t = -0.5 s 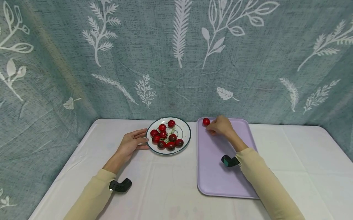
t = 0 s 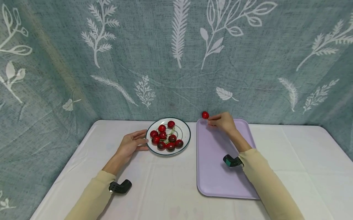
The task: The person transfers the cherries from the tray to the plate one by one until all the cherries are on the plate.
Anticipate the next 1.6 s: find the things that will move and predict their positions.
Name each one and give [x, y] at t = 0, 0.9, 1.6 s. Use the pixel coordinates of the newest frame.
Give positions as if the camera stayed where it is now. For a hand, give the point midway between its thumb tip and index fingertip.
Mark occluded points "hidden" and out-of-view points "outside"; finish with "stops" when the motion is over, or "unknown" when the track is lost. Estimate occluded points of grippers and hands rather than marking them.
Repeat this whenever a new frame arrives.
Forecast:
red cherry: [205, 115] [185, 115] [177, 124]
right hand: [200, 121] [181, 120] [173, 128]

